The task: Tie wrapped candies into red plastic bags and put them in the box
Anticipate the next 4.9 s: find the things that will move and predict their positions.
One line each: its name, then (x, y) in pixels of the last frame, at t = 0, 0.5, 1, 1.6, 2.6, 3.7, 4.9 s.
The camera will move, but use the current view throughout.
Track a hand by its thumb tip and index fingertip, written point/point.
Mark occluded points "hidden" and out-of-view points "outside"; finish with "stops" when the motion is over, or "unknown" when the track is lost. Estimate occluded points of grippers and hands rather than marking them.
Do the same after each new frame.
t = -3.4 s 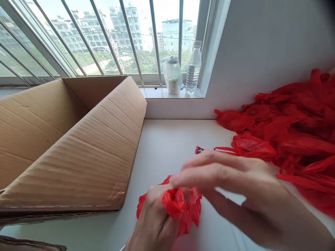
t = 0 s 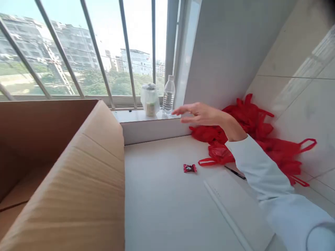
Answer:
red plastic bag of candies: (220, 153) (221, 155) (200, 180) (193, 227) (184, 203) (198, 198) (205, 198)
right hand: (203, 139)/(202, 138) (227, 149)/(228, 147) (214, 173)/(204, 170) (200, 205)/(195, 203) (194, 189)/(193, 194) (209, 181)/(210, 182) (209, 192)/(203, 184)

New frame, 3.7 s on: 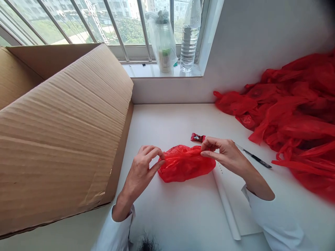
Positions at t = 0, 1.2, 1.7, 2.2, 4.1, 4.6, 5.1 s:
red plastic bag of candies: (186, 164) (189, 167) (191, 167) (186, 165) (185, 187) (187, 193) (179, 188)
left hand: (165, 159)/(165, 163) (182, 168)/(183, 162) (159, 186)/(161, 183) (162, 209)/(178, 213) (158, 198)/(167, 211) (158, 204)/(165, 215) (156, 195)/(165, 199)
right hand: (202, 153)/(203, 155) (194, 163)/(192, 154) (231, 146)/(228, 148) (209, 201)/(188, 202) (203, 177)/(193, 180) (215, 198)/(206, 201) (198, 186)/(175, 184)

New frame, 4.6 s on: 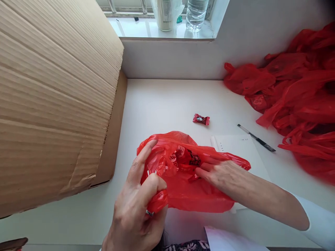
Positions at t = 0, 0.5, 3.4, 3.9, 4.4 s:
red plastic bag of candies: (186, 174) (178, 170) hidden (174, 182) (175, 190)
left hand: (155, 188)/(163, 201) (152, 179)/(163, 184) unknown
right hand: (214, 178)/(205, 182) (197, 168)/(173, 165) unknown

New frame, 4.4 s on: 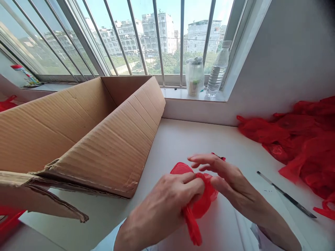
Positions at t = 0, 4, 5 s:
red plastic bag of candies: hidden (235, 201) (197, 180)
right hand: (207, 180)/(194, 171) (259, 201)/(238, 195) (231, 180)/(225, 171)

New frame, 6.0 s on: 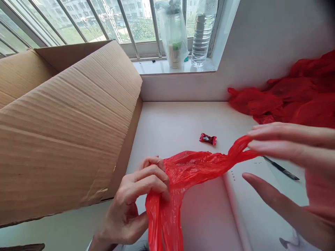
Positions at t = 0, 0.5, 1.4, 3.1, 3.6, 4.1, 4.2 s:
red plastic bag of candies: (187, 172) (185, 175) (195, 180) (190, 181) (191, 173) (189, 183) (197, 190)
left hand: (159, 197)/(166, 205) (148, 206)/(155, 217) (171, 199)/(168, 208) (168, 199)/(186, 175) (167, 194)/(182, 173) (167, 202)/(178, 183) (160, 217)/(176, 199)
right hand: (245, 192)/(233, 172) (209, 176)/(217, 172) (226, 182)/(207, 169) unknown

